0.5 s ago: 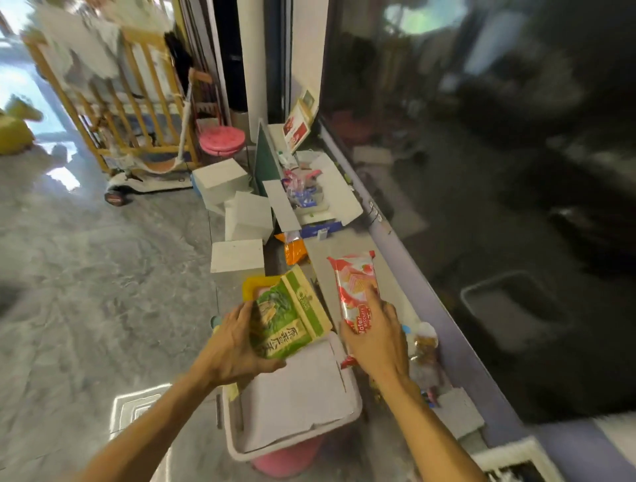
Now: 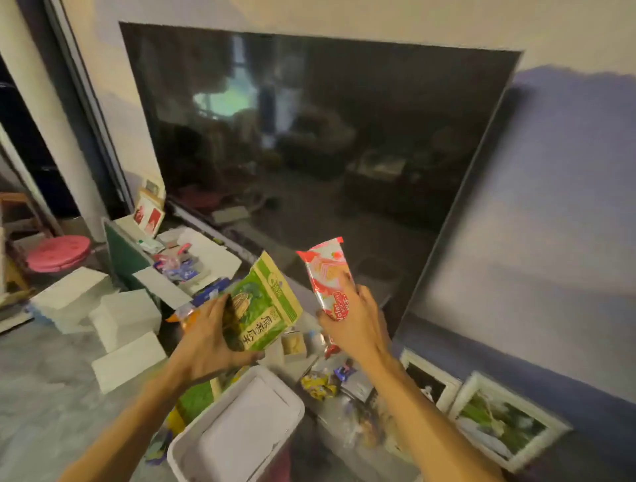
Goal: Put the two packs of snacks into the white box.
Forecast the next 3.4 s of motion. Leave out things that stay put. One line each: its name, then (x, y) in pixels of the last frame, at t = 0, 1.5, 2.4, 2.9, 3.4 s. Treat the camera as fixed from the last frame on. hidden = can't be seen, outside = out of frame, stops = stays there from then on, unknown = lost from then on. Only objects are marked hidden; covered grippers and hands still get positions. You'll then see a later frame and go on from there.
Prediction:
green sunflower seed packet: (260, 304) outside outside outside outside
red and white snack packet: (330, 285) hidden outside outside outside

